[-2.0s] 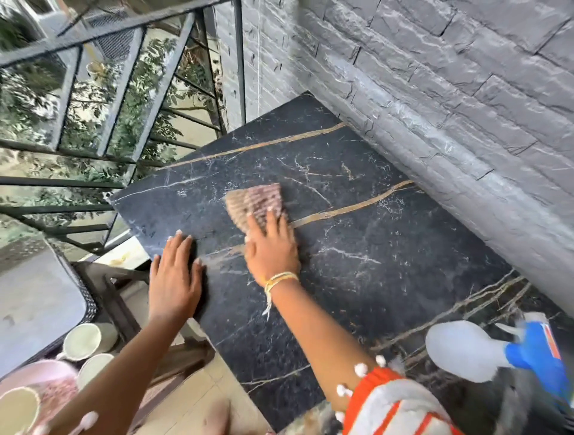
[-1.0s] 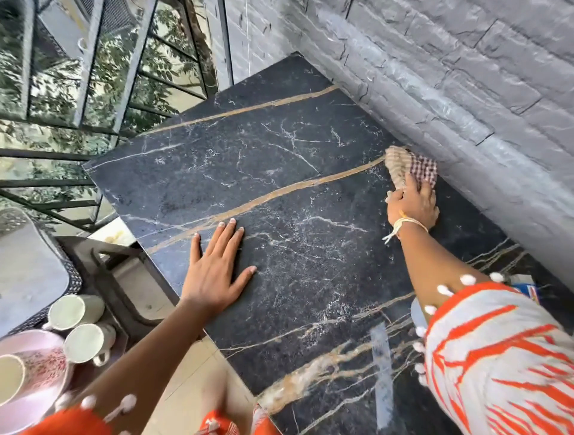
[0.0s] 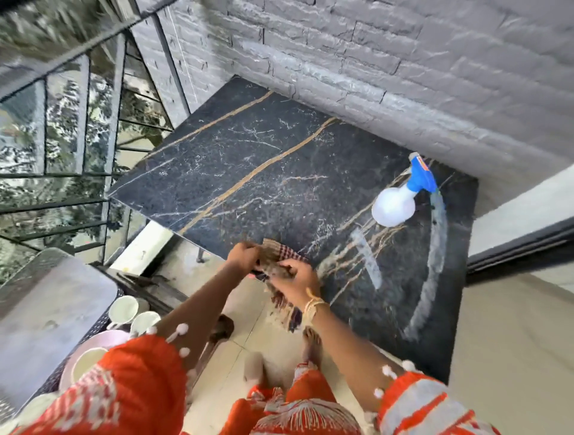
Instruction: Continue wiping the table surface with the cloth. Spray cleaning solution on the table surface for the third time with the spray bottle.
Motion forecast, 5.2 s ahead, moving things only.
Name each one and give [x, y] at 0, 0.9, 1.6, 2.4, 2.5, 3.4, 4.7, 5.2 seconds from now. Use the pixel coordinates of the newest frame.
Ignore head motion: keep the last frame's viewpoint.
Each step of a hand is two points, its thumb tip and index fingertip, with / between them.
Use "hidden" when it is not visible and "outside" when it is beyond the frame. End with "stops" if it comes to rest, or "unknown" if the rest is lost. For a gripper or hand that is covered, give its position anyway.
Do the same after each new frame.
checkered cloth: [280, 274] [328, 232] [345, 212] [343, 201] [346, 202] [313, 212] [300, 248] [290, 256]
spray bottle with blue nozzle: [403, 196] [402, 198] [420, 224] [427, 227] [435, 234] [387, 254] [397, 318] [375, 334]
left hand: [267, 251]/[268, 255] [330, 203]/[337, 220] [351, 194]/[350, 207] [356, 181]/[339, 194] [359, 183]/[341, 193] [323, 193]/[308, 198] [311, 227]/[293, 228] [300, 238]/[284, 238]
right hand: [268, 277]/[274, 268] [390, 196]/[418, 195] [414, 191]/[416, 186] [435, 198]/[437, 202] [443, 204]/[444, 210] [388, 219]/[392, 222] [394, 282]/[395, 279] [378, 297]/[380, 294]

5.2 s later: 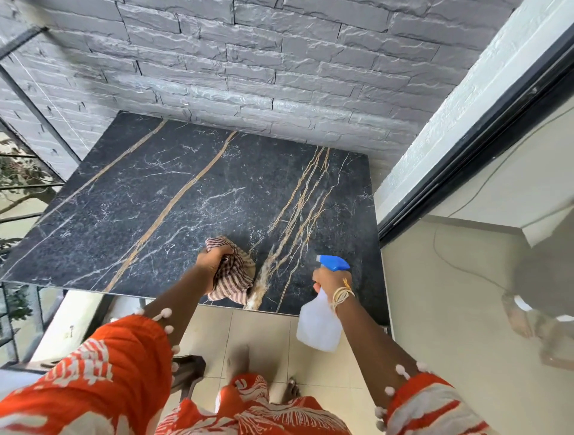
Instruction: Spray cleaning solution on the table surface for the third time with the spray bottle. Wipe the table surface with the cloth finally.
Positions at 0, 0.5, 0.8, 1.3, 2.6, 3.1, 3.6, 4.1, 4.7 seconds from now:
checkered cloth: [231, 271] [231, 284] [232, 315] [189, 354] outside outside outside [183, 338] [275, 250]
spray bottle with blue nozzle: [322, 309] [355, 339] [353, 354] [293, 350] outside outside outside stops
left hand: [234, 250]/[220, 256] [234, 265]/[222, 269] [235, 293]/[224, 294] [182, 332]/[178, 330] outside outside outside [167, 333]/[172, 331] [260, 231]/[256, 212]
right hand: [316, 277]/[318, 274] [362, 309]/[363, 308] [352, 326]/[351, 327] [275, 313]/[280, 316] outside outside outside/[15, 426] [176, 321]/[180, 319] [284, 232]/[285, 236]

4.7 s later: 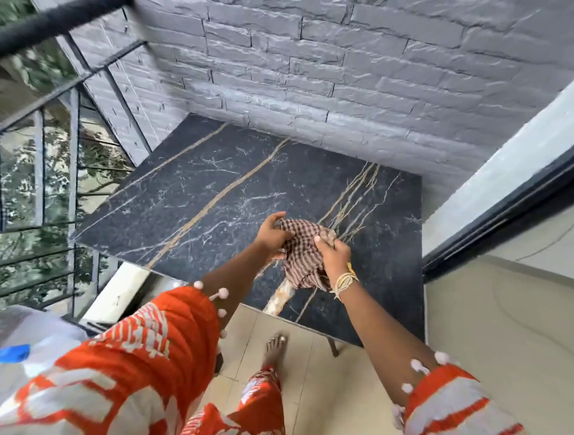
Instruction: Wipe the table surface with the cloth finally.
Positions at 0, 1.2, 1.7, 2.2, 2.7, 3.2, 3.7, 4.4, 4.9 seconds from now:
checkered cloth: [303, 254] [360, 179] [336, 226] [348, 196] [316, 263] [346, 225] [372, 322] [395, 180] [404, 205]
left hand: [291, 232]/[291, 213] [308, 205]/[301, 192] [285, 228]/[275, 218] [279, 259]/[269, 243] [273, 264]/[267, 248] [269, 277]/[261, 259] [306, 262]/[288, 250] [353, 239]/[338, 223] [354, 240]/[340, 225]
right hand: [315, 237]/[315, 241] [350, 177]/[345, 169] [332, 245]/[317, 237] [346, 200]/[337, 191] [313, 287]/[295, 279] [337, 229]/[328, 218] [390, 349]/[366, 345] [391, 178]/[384, 171] [391, 209]/[392, 196]

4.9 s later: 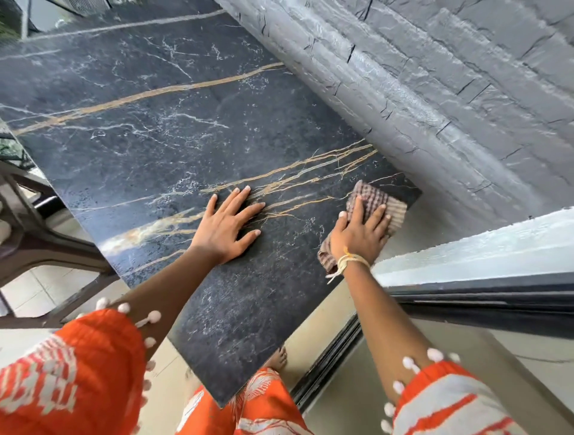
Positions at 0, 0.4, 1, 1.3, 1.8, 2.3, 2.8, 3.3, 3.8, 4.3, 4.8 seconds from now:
checkered cloth: [366, 220] [261, 251] [202, 280] [297, 251] [209, 335] [331, 239] [394, 187] [387, 195] [232, 209] [179, 246] [143, 303]
left hand: [258, 229]/[260, 202] [149, 250]/[152, 226] [116, 273]/[134, 247] [148, 279]/[154, 248] [165, 279]/[163, 247] [252, 258]/[254, 227] [300, 233]/[293, 200] [301, 237]/[295, 204] [191, 223]/[191, 202] [133, 233]/[145, 224] [103, 292]/[127, 272]
right hand: [344, 216]/[360, 202] [231, 248]/[252, 225] [206, 309]/[187, 279] [279, 258]/[286, 232] [201, 381]/[182, 346] [325, 252]/[323, 226] [379, 192]/[382, 173] [360, 200]/[371, 180] [206, 229]/[207, 206] [161, 265]/[156, 242] [124, 312]/[122, 291]

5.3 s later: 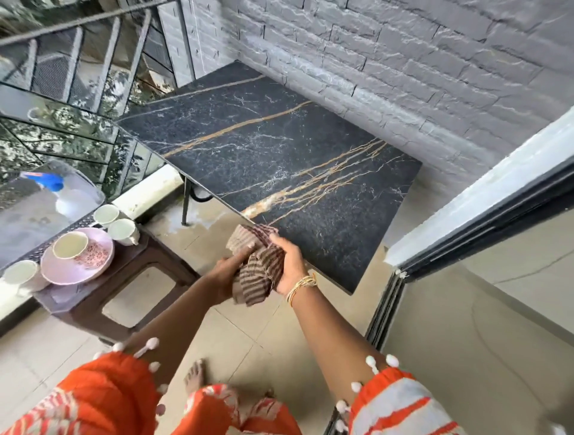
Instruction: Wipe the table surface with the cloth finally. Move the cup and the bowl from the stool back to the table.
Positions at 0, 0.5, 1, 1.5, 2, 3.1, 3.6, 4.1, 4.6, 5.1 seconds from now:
checkered cloth: [257, 263] [172, 267] [106, 243] [53, 225] [11, 222] [16, 224] stops
mug with red floral pattern: [79, 248] [79, 248] [79, 248] [79, 248] [79, 248] [79, 248] [79, 247] [80, 250] [71, 183] [149, 108]
small white cup: [124, 231] [124, 231] [124, 231] [124, 231] [124, 231] [124, 231] [124, 231] [120, 231] [125, 178] [193, 111]
left hand: [255, 249]/[258, 260] [165, 242]/[170, 243] [85, 222]/[93, 227] [38, 216]/[36, 213] [3, 209]/outside [40, 241]/[48, 231] [71, 259]/[70, 233] [77, 263]/[76, 235] [76, 183]/[72, 167] [158, 106]/[140, 94]
right hand: [267, 242]/[252, 246] [183, 260]/[164, 271] [95, 248]/[103, 255] [49, 213]/[49, 216] [24, 205]/[31, 216] [75, 217]/[72, 218] [105, 240]/[120, 212] [116, 239]/[122, 221] [108, 179]/[132, 168] [173, 108]/[197, 103]

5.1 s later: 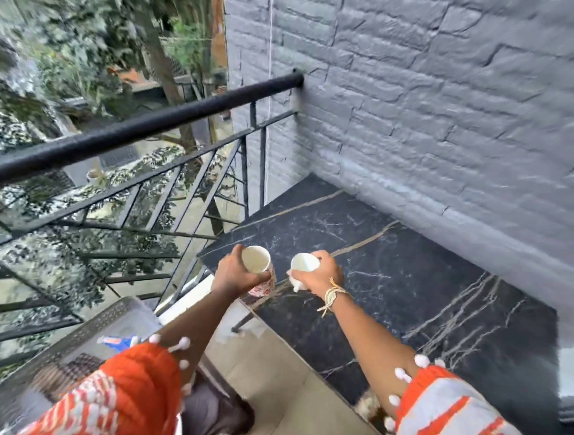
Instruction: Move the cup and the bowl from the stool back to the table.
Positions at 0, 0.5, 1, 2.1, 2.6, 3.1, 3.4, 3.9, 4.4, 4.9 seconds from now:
mug with red floral pattern: [257, 268] [303, 220] [320, 184] [323, 179] stops
small white cup: [304, 269] [353, 229] [351, 193] [344, 195] stops
small white cup: [186, 369] [186, 369] [186, 369] [186, 369] [186, 369] [186, 369] [186, 369] [182, 368] [211, 370] [257, 283]
pink bowl: outside outside outside outside outside outside outside outside [161, 434] [201, 314]
left hand: [272, 273]/[247, 250] [318, 219]/[294, 207] [332, 185]/[313, 177] [325, 204]/[305, 185] [308, 266]/[291, 247] [182, 348]/[174, 329] [137, 413]/[127, 401] outside outside [174, 343]/[176, 336]
right hand: [286, 272]/[307, 258] [337, 225]/[357, 221] [339, 195]/[352, 187] [340, 213]/[359, 214] [326, 267]/[333, 250] [228, 342]/[224, 326] [179, 387]/[181, 364] [175, 387]/[186, 355] [196, 392]/[211, 360] [252, 298]/[263, 271]

